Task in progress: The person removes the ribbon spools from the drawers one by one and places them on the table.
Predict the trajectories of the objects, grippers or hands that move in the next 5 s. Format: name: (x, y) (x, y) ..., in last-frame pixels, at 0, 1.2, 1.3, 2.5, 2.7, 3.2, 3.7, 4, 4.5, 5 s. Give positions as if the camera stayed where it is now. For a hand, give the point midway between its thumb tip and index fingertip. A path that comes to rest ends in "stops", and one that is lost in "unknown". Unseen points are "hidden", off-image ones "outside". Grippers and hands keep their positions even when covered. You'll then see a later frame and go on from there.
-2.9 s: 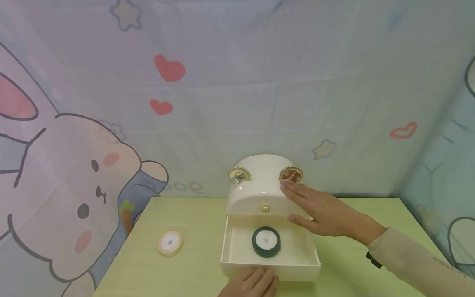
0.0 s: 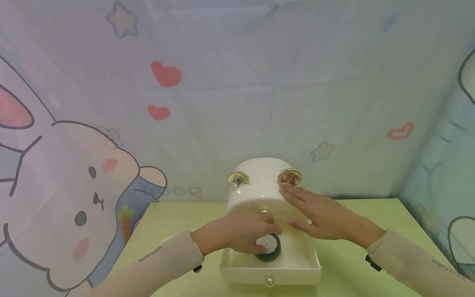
dark green ribbon spool: (267, 246) (268, 248) (269, 248) (269, 249) (269, 249) (268, 249) (263, 247) (258, 247) (253, 245) (244, 243)
left hand: (269, 236) (268, 246) (268, 246) (269, 249) (270, 249) (270, 249) (264, 244) (259, 246) (254, 243) (248, 245)

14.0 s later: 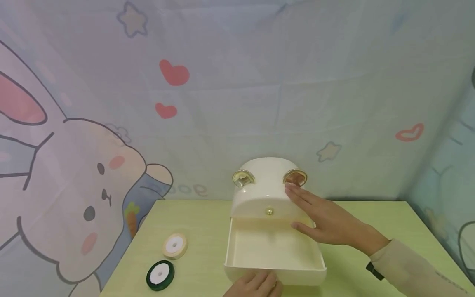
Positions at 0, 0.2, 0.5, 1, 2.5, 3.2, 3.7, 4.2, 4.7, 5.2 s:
cream rectangular middle drawer: (275, 252) (275, 252) (275, 253) (274, 252) (272, 242) (271, 234) (270, 230) stops
left hand: (278, 287) (279, 286) (278, 286) (278, 284) (269, 253) (268, 241) (268, 231) (268, 226) stops

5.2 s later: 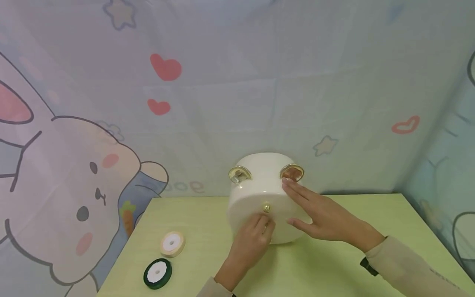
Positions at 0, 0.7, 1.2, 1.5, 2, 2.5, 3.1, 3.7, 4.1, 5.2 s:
cream curved bottom drawer: (275, 239) (275, 239) (275, 239) (275, 239) (269, 238) (269, 238) (268, 240) (271, 251) (273, 256) (273, 260)
left hand: (265, 220) (268, 242) (267, 237) (267, 235) (268, 234) (268, 234) (267, 241) (271, 266) (276, 284) (276, 288)

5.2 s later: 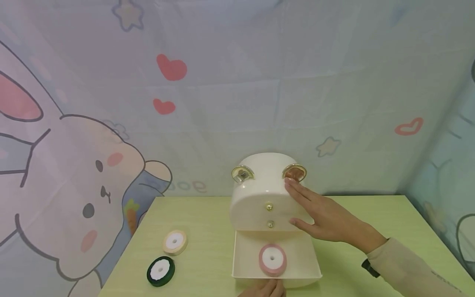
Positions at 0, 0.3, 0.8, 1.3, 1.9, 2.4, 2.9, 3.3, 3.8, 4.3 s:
pink ribbon spool: (272, 259) (272, 259) (272, 259) (272, 259) (272, 259) (272, 259) (272, 259) (279, 258) stops
left hand: (278, 287) (280, 290) (283, 290) (273, 265) (274, 257) stops

